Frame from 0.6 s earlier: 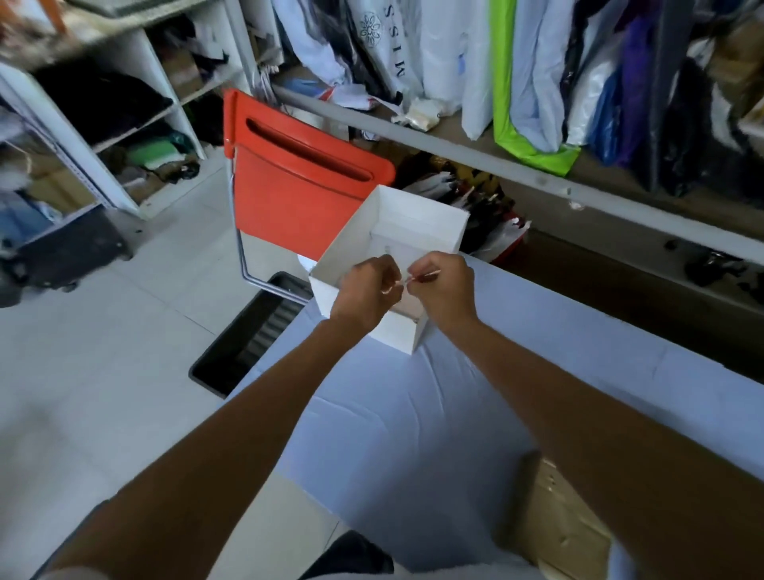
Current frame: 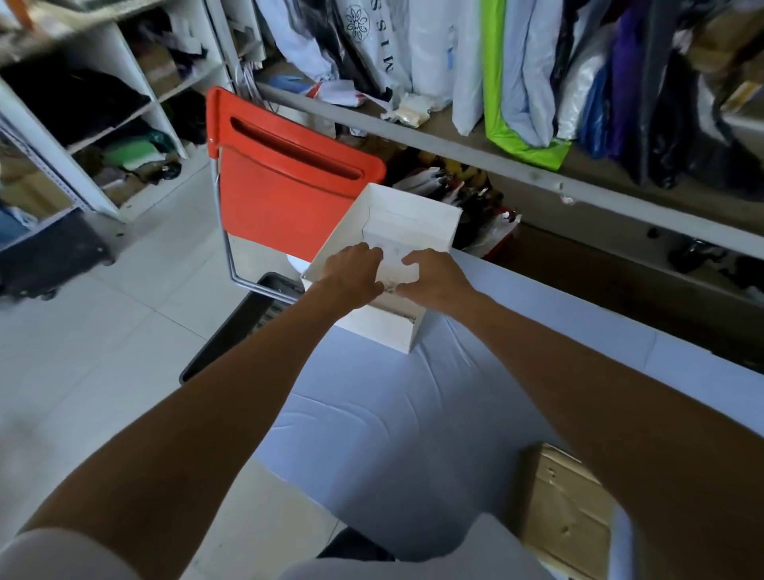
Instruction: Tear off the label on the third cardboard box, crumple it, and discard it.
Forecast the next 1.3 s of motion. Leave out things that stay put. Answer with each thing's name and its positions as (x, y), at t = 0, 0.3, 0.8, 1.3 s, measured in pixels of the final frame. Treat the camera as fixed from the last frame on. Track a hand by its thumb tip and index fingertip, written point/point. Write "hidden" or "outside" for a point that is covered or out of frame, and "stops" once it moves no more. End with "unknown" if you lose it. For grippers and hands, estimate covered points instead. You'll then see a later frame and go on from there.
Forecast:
small crumpled label: (425, 310) (437, 327) (460, 357) hidden
left hand: (383, 281)/(377, 254) (413, 301)/(401, 275) (577, 432)/(555, 389) outside
right hand: (396, 287)/(403, 257) (431, 311)/(441, 276) (592, 449)/(603, 388) outside

